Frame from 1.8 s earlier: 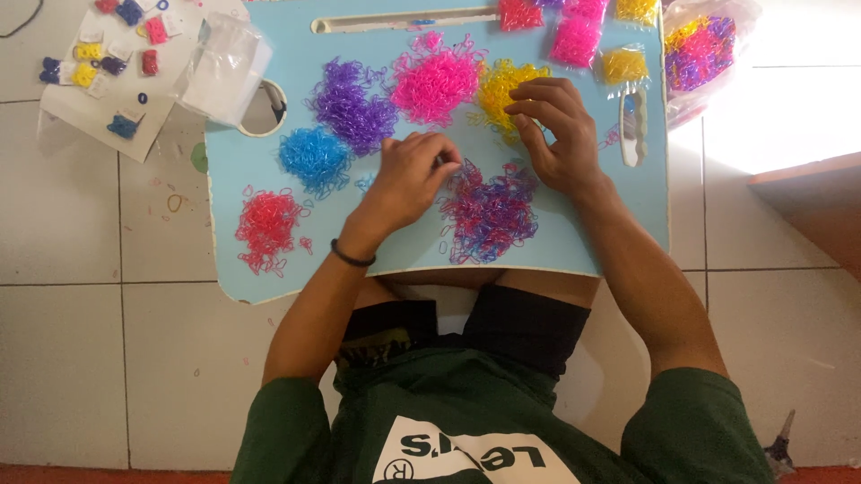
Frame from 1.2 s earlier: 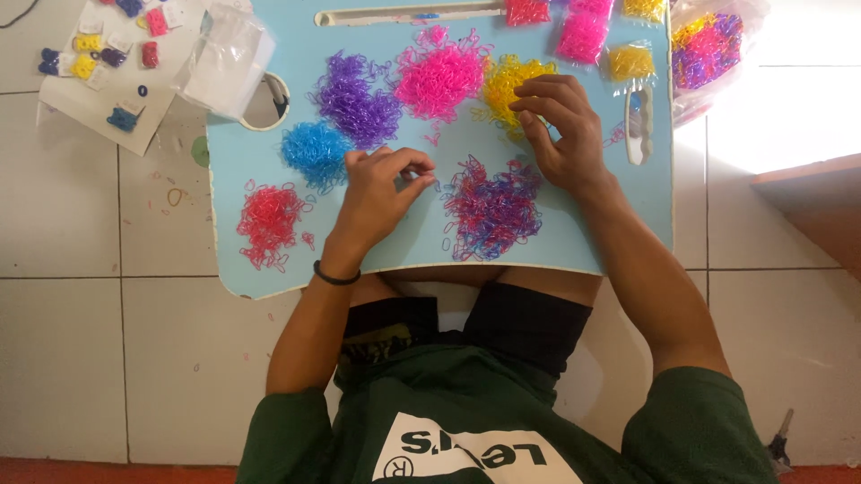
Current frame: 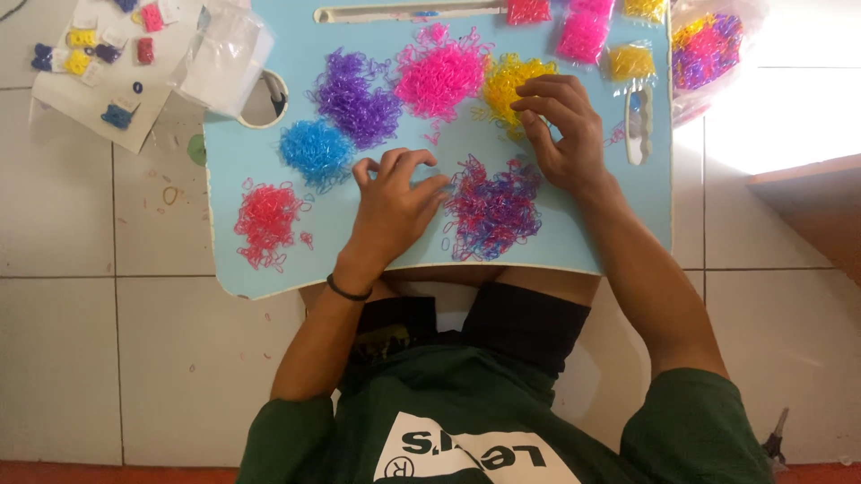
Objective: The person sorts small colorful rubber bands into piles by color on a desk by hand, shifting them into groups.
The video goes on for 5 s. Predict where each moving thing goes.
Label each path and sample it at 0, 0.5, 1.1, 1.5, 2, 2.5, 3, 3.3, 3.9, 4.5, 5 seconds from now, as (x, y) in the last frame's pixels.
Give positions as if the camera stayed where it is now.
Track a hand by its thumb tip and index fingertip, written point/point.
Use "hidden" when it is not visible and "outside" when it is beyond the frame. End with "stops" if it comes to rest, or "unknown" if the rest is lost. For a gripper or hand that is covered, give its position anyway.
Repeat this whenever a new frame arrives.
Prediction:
small bunch of light blue rubber bands: (368, 183) (368, 183) (368, 183) (368, 183) (395, 192) (379, 184) (379, 184) (379, 184) hidden hidden hidden
left hand: (442, 193)/(444, 183) (446, 182)/(438, 187) (423, 187)/(421, 185) (450, 191)/(444, 190) (390, 179)/(395, 174) (491, 229)/(471, 173) (486, 190)/(481, 185) (490, 178)/(485, 176) (437, 193)/(438, 180) (422, 196)/(422, 188) (400, 188)/(398, 188)

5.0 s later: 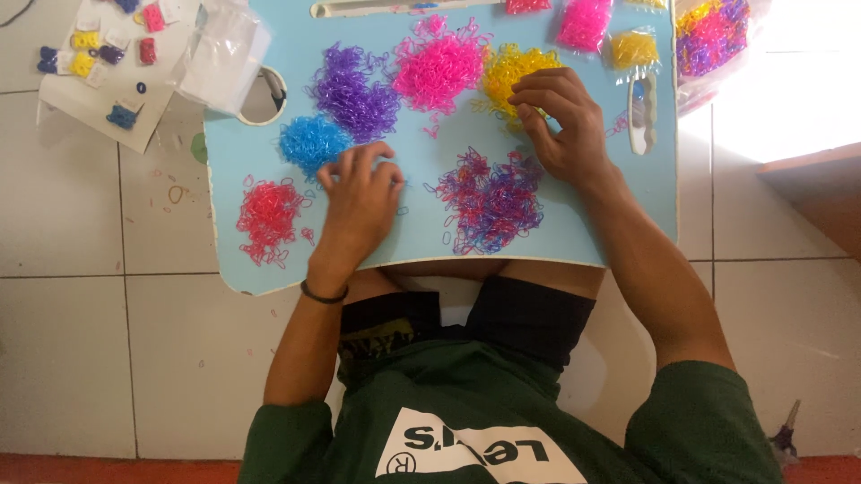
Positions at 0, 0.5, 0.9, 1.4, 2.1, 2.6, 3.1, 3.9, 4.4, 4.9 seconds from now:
small bunch of light blue rubber bands: hidden (381, 177) (369, 169) (354, 180) stops
left hand: (398, 183)/(396, 183) (409, 199)/(387, 148) (394, 199)/(408, 174) (466, 208)/(469, 179) (446, 194)/(441, 183) (444, 193)/(445, 184) (429, 196)/(425, 189) (436, 178)/(433, 178) (433, 176)/(430, 171) (439, 175)/(437, 173)

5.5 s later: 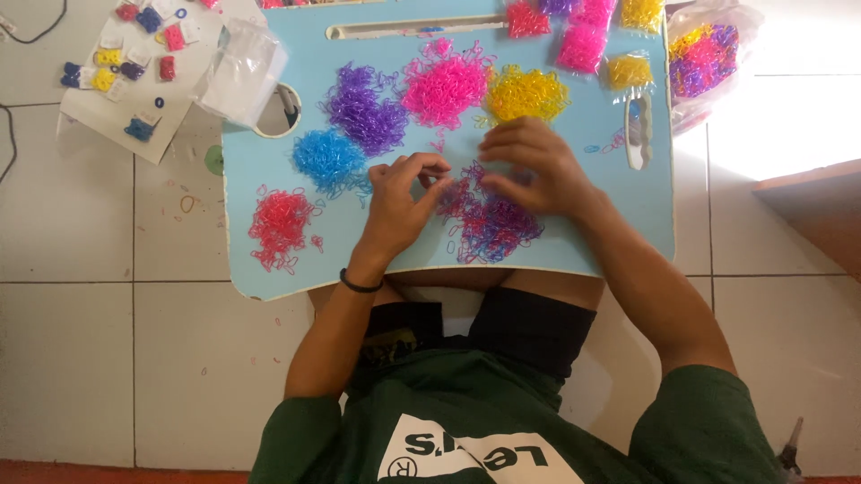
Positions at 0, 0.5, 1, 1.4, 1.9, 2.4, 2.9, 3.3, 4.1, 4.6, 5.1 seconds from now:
pile of mixed red, purple and blue rubber bands: (491, 214) (490, 213) (491, 221) (478, 213) (494, 194) (502, 188) stops
left hand: (451, 179)/(450, 169) (446, 185)/(443, 176) (398, 209)/(398, 197) (457, 243)/(440, 206) (449, 216)/(461, 190) (441, 198)/(451, 171) (446, 204)/(454, 188) (443, 199)/(450, 179) (448, 207)/(456, 194) (436, 202)/(451, 192) (446, 198)/(456, 188)
right hand: (480, 178)/(481, 159) (488, 165)/(484, 162) (423, 179)/(412, 173) (463, 252)/(499, 180) (497, 201)/(508, 162) (459, 230)/(461, 189) (471, 228)/(479, 198) (467, 233)/(472, 195) (464, 232)/(475, 192) (461, 231)/(472, 197) (461, 235)/(469, 202)

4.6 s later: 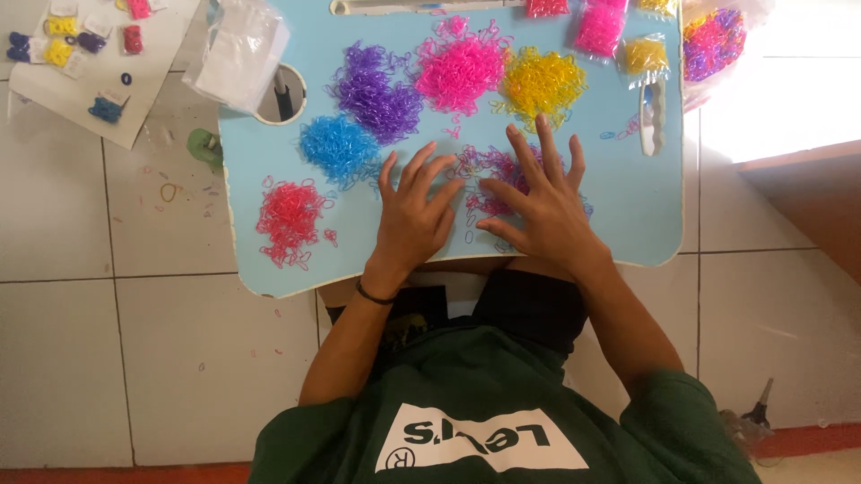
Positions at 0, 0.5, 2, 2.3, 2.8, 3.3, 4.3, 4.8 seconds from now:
pile of mixed red, purple and blue rubber bands: (514, 177) (515, 178) (524, 190) (539, 189) (550, 185) (540, 184) stops
left hand: (447, 193)/(462, 182) (457, 188)/(467, 177) (435, 209)/(433, 184) (508, 209)/(506, 166) (508, 165)/(513, 149) (473, 155)/(467, 145) (532, 362)/(525, 327) (453, 331)/(467, 291)
right hand: (473, 223)/(482, 186) (474, 228)/(481, 192) (562, 189)/(579, 157) (564, 188)/(585, 155) (568, 182)/(586, 151) (564, 182)/(583, 150) (555, 177)/(571, 153) (553, 184)/(570, 154)

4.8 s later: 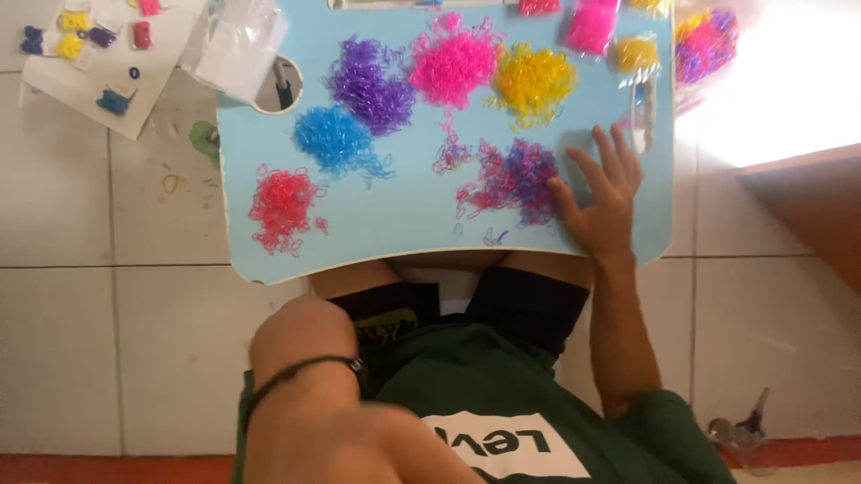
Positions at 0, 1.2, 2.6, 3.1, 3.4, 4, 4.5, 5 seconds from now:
left hand: (433, 307)/(450, 270) (434, 171)/(457, 154) (427, 172)/(452, 157) (425, 170)/(448, 157) (429, 171)/(450, 162) (425, 168)/(443, 160) (409, 161)/(425, 156) (440, 179)/(459, 163)
right hand: (548, 179)/(565, 150) (459, 198)/(459, 157) (451, 199)/(451, 161) (449, 201)/(456, 164) (457, 204)/(462, 170) (451, 204)/(456, 165) (443, 204)/(452, 167) (517, 175)/(533, 134)

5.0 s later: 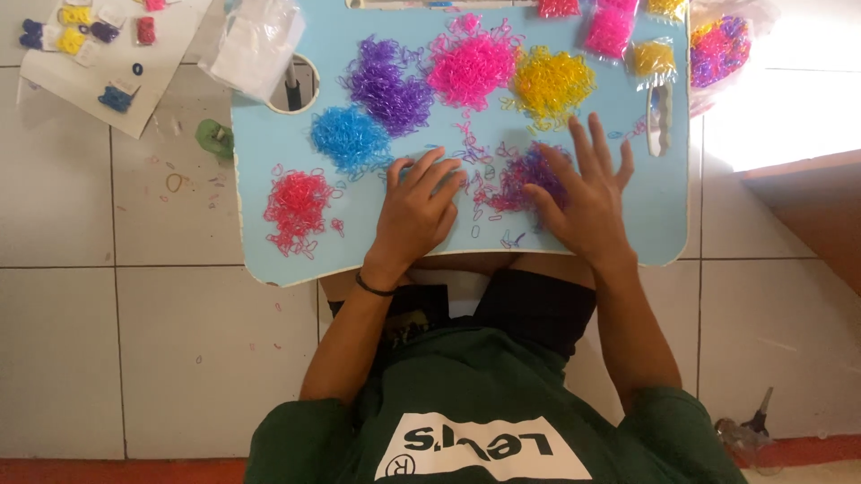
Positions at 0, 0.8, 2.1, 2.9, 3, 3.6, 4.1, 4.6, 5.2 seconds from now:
pile of mixed red, purple and blue rubber bands: (527, 180) (527, 180) (543, 182) (510, 182) (507, 180) (503, 191) (510, 195) stops
left hand: (447, 190)/(465, 174) (453, 189)/(471, 173) (463, 193)/(470, 179) (463, 183)/(469, 151) (461, 184)/(472, 154) (452, 184)/(470, 158) (463, 191)/(475, 158) stops
right hand: (522, 185)/(538, 145) (478, 226)/(488, 182) (542, 210)/(572, 158) (482, 222)/(502, 150) (484, 216)/(499, 148) (477, 209)/(473, 156) (506, 195)/(501, 152) (523, 112)/(530, 110) (509, 91)/(514, 86)

